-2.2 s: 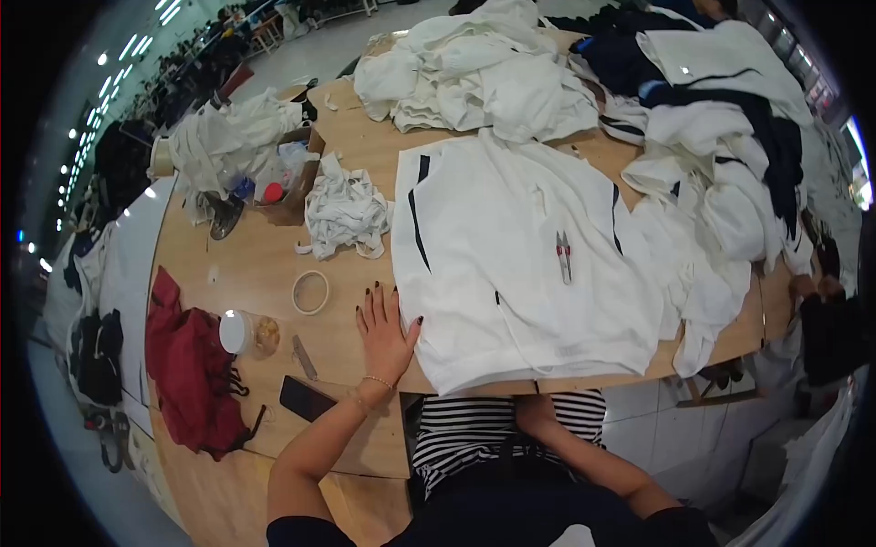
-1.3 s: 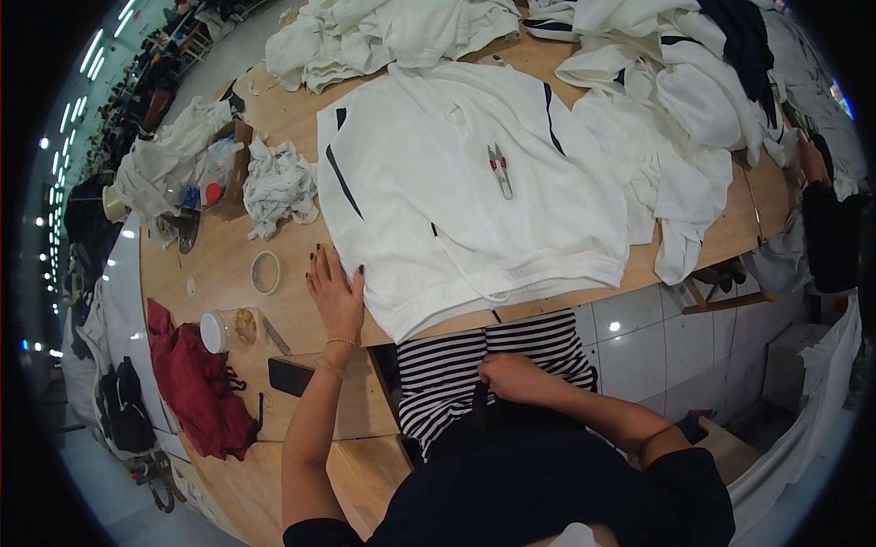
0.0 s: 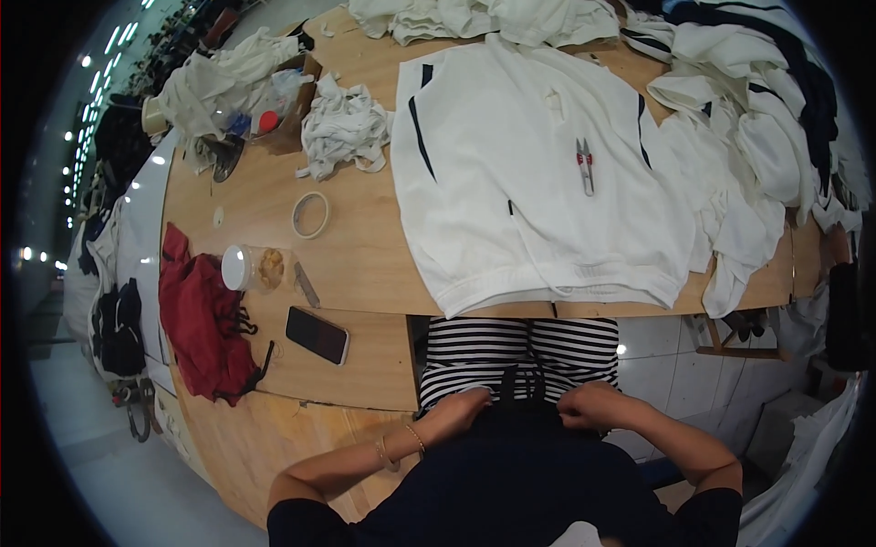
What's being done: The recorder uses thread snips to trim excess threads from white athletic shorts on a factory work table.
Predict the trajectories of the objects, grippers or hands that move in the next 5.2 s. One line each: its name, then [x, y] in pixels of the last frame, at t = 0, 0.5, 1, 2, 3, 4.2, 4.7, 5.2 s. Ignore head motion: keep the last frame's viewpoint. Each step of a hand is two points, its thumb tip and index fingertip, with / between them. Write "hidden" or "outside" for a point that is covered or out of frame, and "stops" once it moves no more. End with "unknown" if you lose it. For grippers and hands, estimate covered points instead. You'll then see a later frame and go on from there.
red-handled metal thread snips: [584, 165] [584, 165] [584, 165] [579, 160] [663, 235] [634, 240] stops
left hand: [486, 407]/[486, 403] [539, 343]/[541, 332] [529, 270]/[544, 272] [518, 272]/[535, 249] [571, 256]/[561, 218] [565, 263]/[559, 223] stops
right hand: [563, 419]/[572, 417] [598, 304]/[598, 296] [594, 299]/[595, 295] [572, 170]/[589, 165] [649, 244]/[661, 231] [626, 250]/[643, 230] [630, 254]/[647, 232] [626, 252]/[640, 236]

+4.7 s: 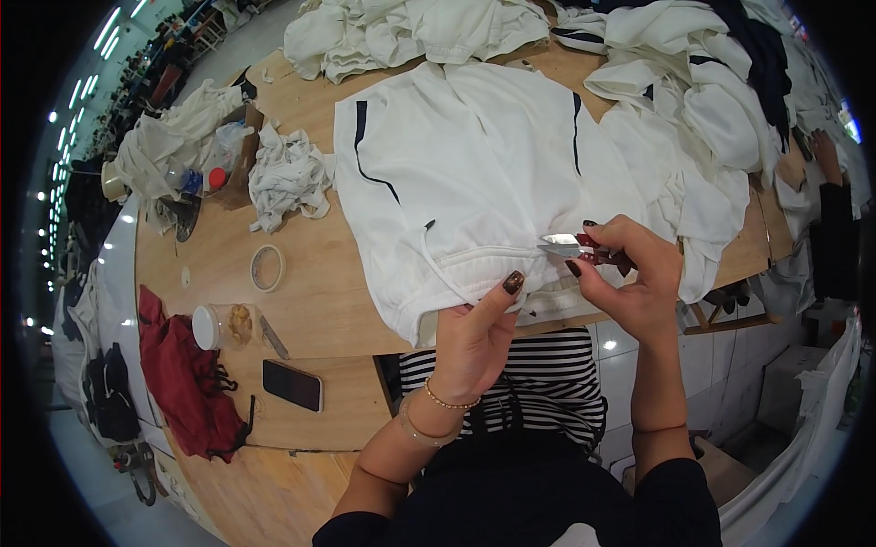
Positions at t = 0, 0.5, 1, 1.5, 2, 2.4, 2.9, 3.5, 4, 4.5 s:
red-handled metal thread snips: [584, 249] [577, 250] [575, 250] [669, 176] [640, 173] [627, 190] [558, 277] [482, 341] [714, 255] [650, 232]
white shorts with navy side stripes: [475, 191] [474, 193] [473, 192] [485, 186] [491, 191] [475, 191] [469, 204] [511, 192] [565, 174] [546, 195]
left hand: [506, 285]/[495, 242] [508, 285]/[500, 245] [506, 286]/[497, 246] [498, 286]/[495, 259] [498, 288]/[494, 262] [523, 284]/[523, 264] [490, 344]/[502, 321] [442, 342]/[464, 334] [357, 313]/[377, 283] [362, 255]/[360, 240]
right hand: [578, 262]/[592, 236] [573, 261]/[586, 241] [570, 261]/[582, 241] [676, 190]/[640, 167] [704, 178]/[630, 156] [625, 218]/[613, 181] [548, 284]/[548, 272] [472, 356]/[459, 326] [632, 240]/[627, 191] [623, 226]/[628, 206]

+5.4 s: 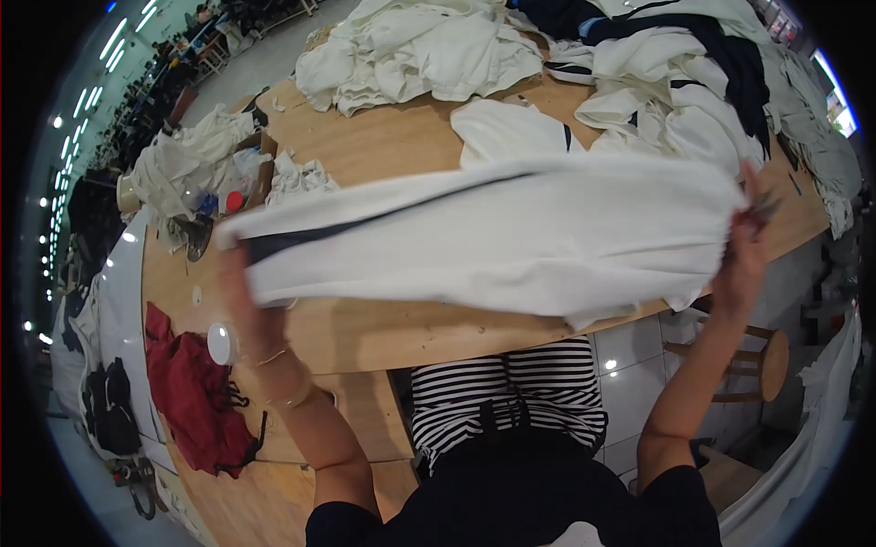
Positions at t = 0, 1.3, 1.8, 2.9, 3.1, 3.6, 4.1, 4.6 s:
red-handled metal thread snips: [754, 215] [618, 233] [587, 233] [580, 267] [592, 261] [601, 250] stops
white shorts with navy side stripes: [506, 232] [480, 273] [480, 271] [479, 266] [474, 265] [486, 267] [493, 275] [480, 277]
left hand: [253, 255]/[243, 227] [578, 268]/[586, 247] [539, 260]/[545, 258] [550, 258]/[550, 259] [527, 246]/[532, 245] [519, 305]/[514, 289] [498, 271]/[495, 271] [467, 263]/[471, 255]
right hand: [738, 213]/[747, 173] [606, 238]/[607, 215] [585, 244]/[578, 234] [577, 277]/[587, 267] [585, 264]/[594, 255] [610, 246]/[596, 245] stops

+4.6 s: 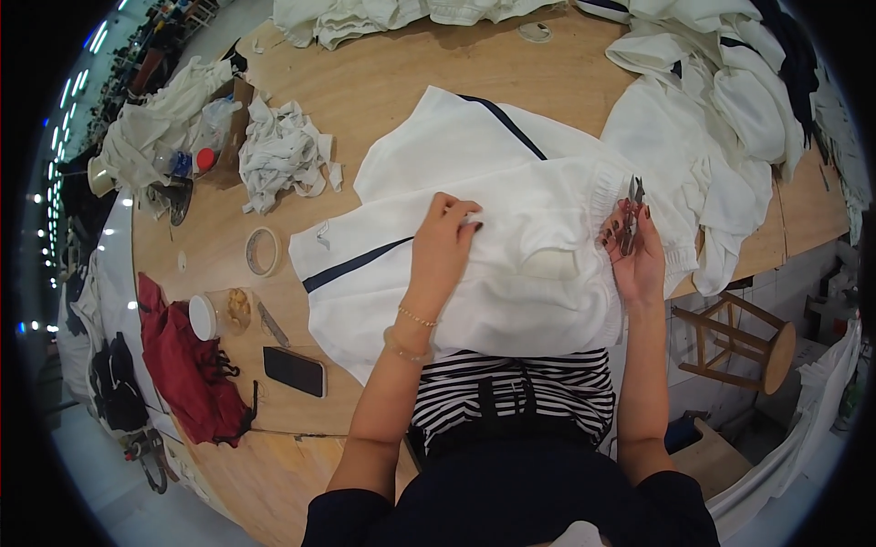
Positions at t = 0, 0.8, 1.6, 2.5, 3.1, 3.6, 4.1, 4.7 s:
red-handled metal thread snips: [631, 215] [544, 199] [534, 202] [504, 207] [563, 215] [569, 204] [557, 251] [533, 255]
left hand: [467, 221]/[472, 212] [476, 225]/[474, 221] [467, 218]/[468, 215] [459, 200]/[463, 200] [512, 282]/[516, 265] [516, 279]/[523, 268] [498, 259]/[500, 258] [500, 259]/[500, 258]
right hand: [646, 209]/[625, 207] [536, 211]/[543, 193] [527, 213]/[536, 195] [505, 214]/[516, 207] [569, 200]/[556, 197] [578, 199]/[563, 195] [553, 258]/[560, 245] [537, 264]/[545, 255]

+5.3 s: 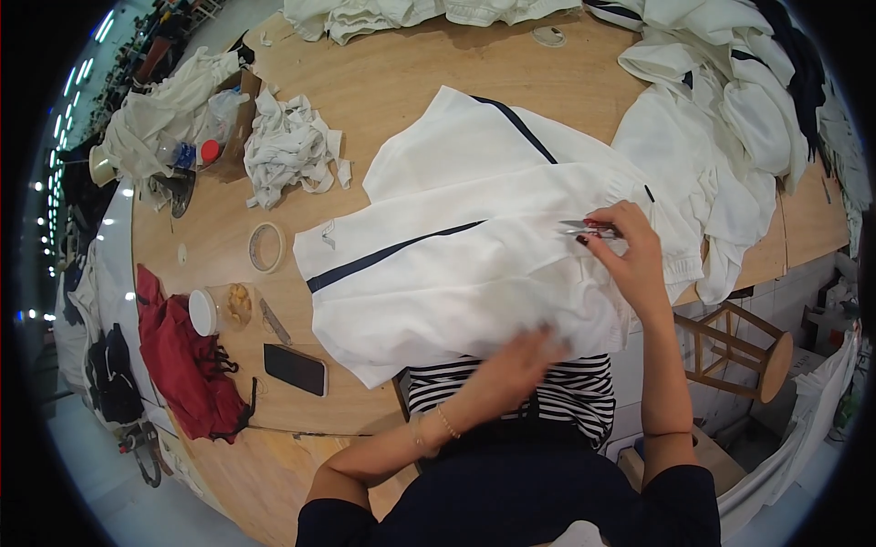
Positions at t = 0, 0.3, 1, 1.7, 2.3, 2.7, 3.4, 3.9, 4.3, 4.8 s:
red-handled metal thread snips: [593, 228] [668, 222] [649, 208] [492, 227] [719, 117] [702, 123] [588, 312] [566, 317] [566, 273] [571, 304]
white shorts with navy side stripes: [490, 235] [480, 240] [470, 244] [493, 261] [524, 220] [526, 216] [515, 224] [533, 222] [545, 216] [525, 214]
left hand: [536, 370]/[557, 338] [541, 371]/[555, 329] [333, 287]/[327, 280] [305, 218]/[391, 193] [390, 249]/[388, 236] [382, 212]/[382, 207] [490, 335]/[478, 291] [415, 266]/[440, 244] [440, 236]/[451, 221] [440, 241]/[456, 224]
right hand: [589, 242]/[595, 227] [663, 216]/[662, 206] [628, 218]/[629, 220] [458, 239]/[445, 168] [677, 100]/[680, 110] [667, 106]/[667, 111] [592, 308]/[554, 290] [565, 321]/[523, 278] [546, 266]/[531, 226] [543, 306]/[537, 302]

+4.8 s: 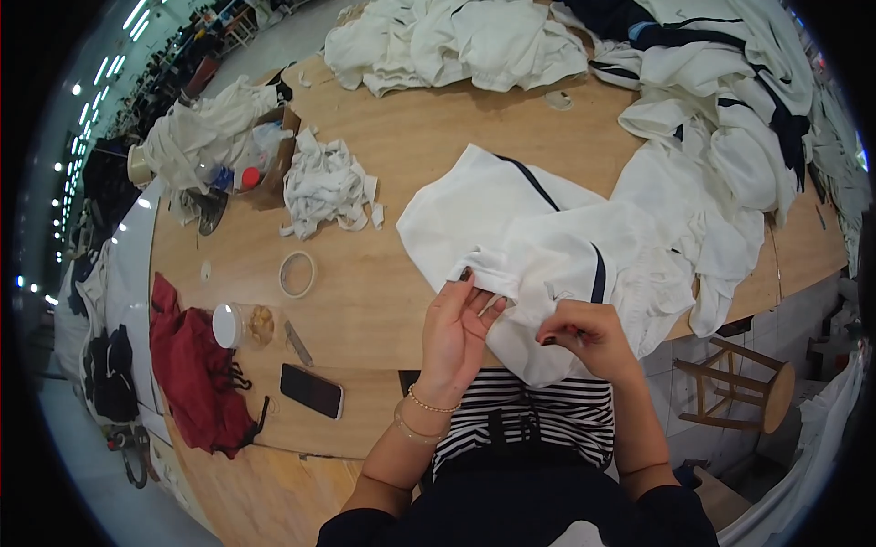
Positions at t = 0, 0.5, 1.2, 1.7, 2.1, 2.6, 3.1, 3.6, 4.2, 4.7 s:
red-handled metal thread snips: [572, 332] [571, 288] [559, 288] [554, 287] [572, 284] [571, 286] [592, 295] [561, 289] [556, 294] [580, 290]
left hand: [463, 278]/[477, 265] [488, 287]/[488, 265] [491, 285]/[491, 265] [493, 288]/[494, 266] [488, 288]/[498, 268] [478, 281]/[496, 266] [481, 280]/[485, 260] [493, 286]/[493, 265] [494, 287]/[493, 265] [492, 283]/[501, 262]
right hand: [548, 336]/[543, 331] [557, 303]/[574, 282] [540, 300]/[564, 282] [537, 297]/[561, 285] [535, 296]/[562, 257] [545, 280]/[545, 263] [573, 292]/[575, 277] [542, 302]/[560, 272] [535, 303]/[552, 276] [542, 292]/[560, 261]

